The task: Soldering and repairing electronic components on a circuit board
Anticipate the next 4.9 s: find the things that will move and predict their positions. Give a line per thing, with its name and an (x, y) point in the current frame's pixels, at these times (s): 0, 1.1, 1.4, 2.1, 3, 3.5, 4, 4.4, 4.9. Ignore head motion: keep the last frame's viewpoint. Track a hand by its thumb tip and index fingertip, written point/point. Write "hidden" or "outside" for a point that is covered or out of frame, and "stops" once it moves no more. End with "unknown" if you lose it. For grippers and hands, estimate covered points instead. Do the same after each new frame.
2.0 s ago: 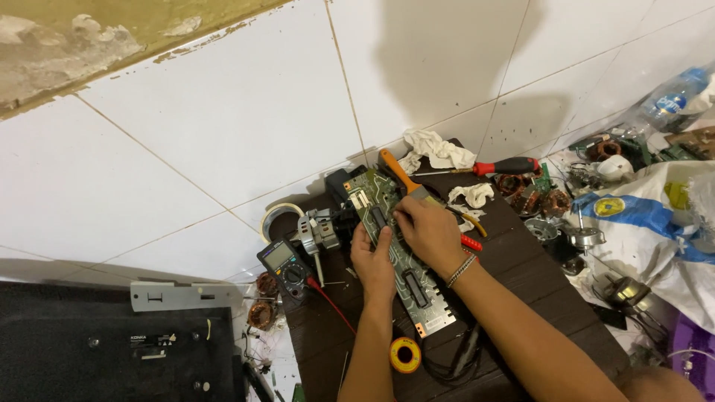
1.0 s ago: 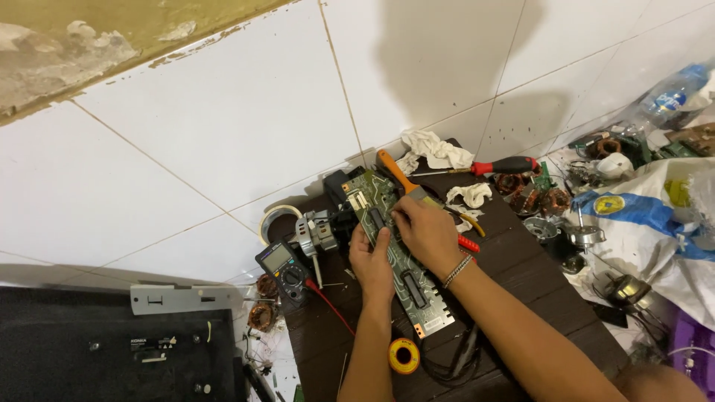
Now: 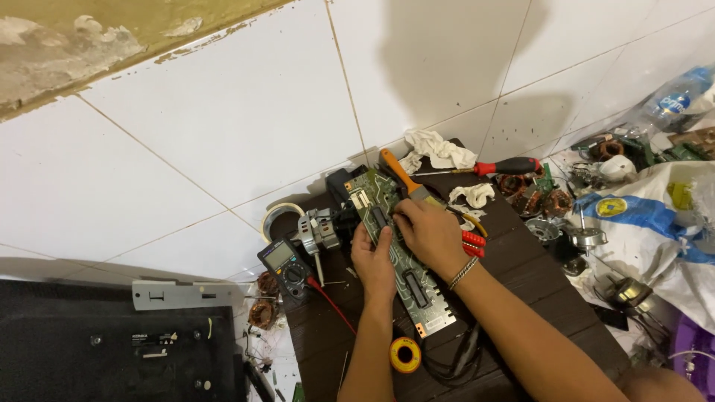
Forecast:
red utility knife: (469, 241) (468, 234) (467, 235) (469, 233) (468, 235) (468, 233) (471, 235) (475, 238) (484, 243)
right hand: (399, 216)/(400, 210) (398, 213)/(400, 216) (399, 213)/(400, 215) (399, 211)/(402, 215) (397, 214)/(400, 216) (399, 212)/(401, 217) (402, 207)/(402, 209) (404, 216)/(404, 214) (415, 206)/(414, 199)

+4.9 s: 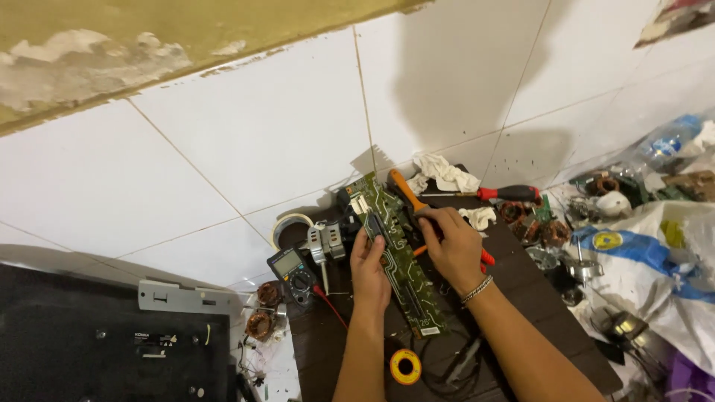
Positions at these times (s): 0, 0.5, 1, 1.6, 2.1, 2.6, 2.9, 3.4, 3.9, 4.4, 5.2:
long green circuit board: (395, 255) (385, 250) (358, 273) (366, 296) (383, 302) stops
red utility knife: (486, 258) (482, 248) (485, 250) (501, 247) (485, 243) (482, 267) (479, 271) stops
left hand: (384, 236)/(374, 220) (353, 206)/(346, 204) (367, 231)/(343, 218) (401, 266)/(390, 251) (405, 299)/(391, 263) stops
right hand: (422, 220)/(421, 213) (415, 215)/(419, 209) (417, 215)/(419, 211) (444, 207)/(441, 202) (428, 241)/(421, 235) (424, 283)/(418, 281) (419, 286)/(416, 285) (416, 287)/(418, 287) stops

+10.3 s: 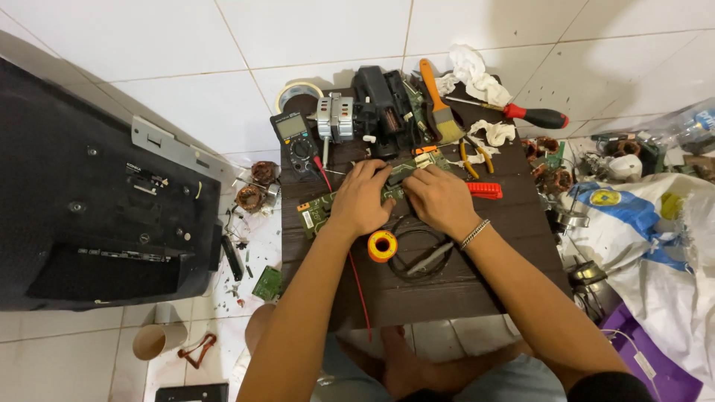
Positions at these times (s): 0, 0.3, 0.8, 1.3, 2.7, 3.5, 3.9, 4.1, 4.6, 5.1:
orange-handled paintbrush: (439, 105) (439, 105) (439, 105) (439, 105) (436, 99) (440, 175) (465, 138) (448, 145) stops
yellow and orange solder spool: (382, 246) (382, 246) (382, 246) (382, 246) (382, 246) (382, 246) (382, 246) (382, 246) (382, 246) (401, 264)
orange soldering iron: hidden hidden hidden hidden hidden hidden hidden hidden (485, 220) (525, 228)
left hand: (393, 203)/(388, 171) (393, 204)/(389, 171) (394, 204)/(389, 171) (393, 203)/(388, 170) (393, 200)/(387, 167) (396, 206)/(389, 171) (396, 211)/(389, 177) (397, 215)/(388, 179) (325, 206)/(312, 173) (391, 264)/(384, 236)
right hand: (409, 189)/(414, 192) (410, 189)/(415, 193) (407, 188)/(415, 193) (408, 186)/(413, 190) (438, 107)/(445, 100) (431, 179)/(425, 172) (454, 152)/(468, 145) (455, 140)/(463, 132) (536, 228)/(521, 230) (487, 229)/(463, 231)

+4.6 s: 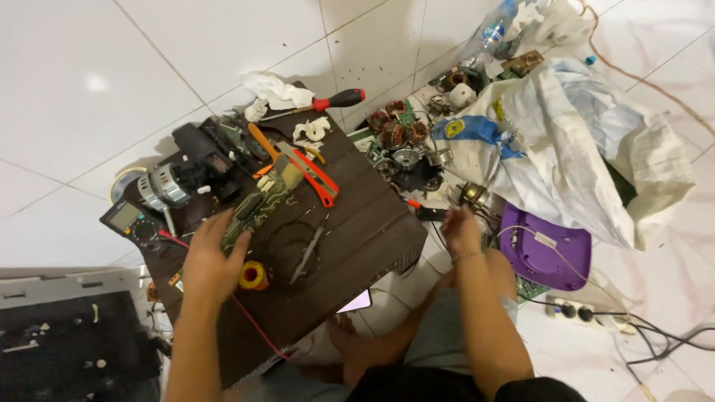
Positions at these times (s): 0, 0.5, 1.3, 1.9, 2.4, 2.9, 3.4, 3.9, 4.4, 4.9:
yellow and orange solder spool: (252, 276) (311, 264) (285, 276) (329, 275) (277, 284) (288, 259) (281, 253) (281, 245) stops
orange soldering iron: (422, 209) (449, 205) (510, 197) (384, 239) (416, 179) (395, 184) (384, 189) (382, 193) (377, 196) (372, 197)
left hand: (248, 235)/(231, 212) (328, 269)/(316, 247) (293, 259)/(293, 250) (338, 256)/(345, 246) (316, 263)/(290, 249) (318, 248)/(299, 250) (307, 239)/(301, 240) stops
right hand: (466, 203)/(454, 208) (430, 216)/(413, 224) (533, 202)/(522, 192) (378, 246)/(379, 233) (427, 174)/(419, 172) (406, 172)/(399, 174) (392, 178)/(386, 180) (388, 184)/(385, 184) (383, 189)/(379, 187) (378, 190)/(375, 188)

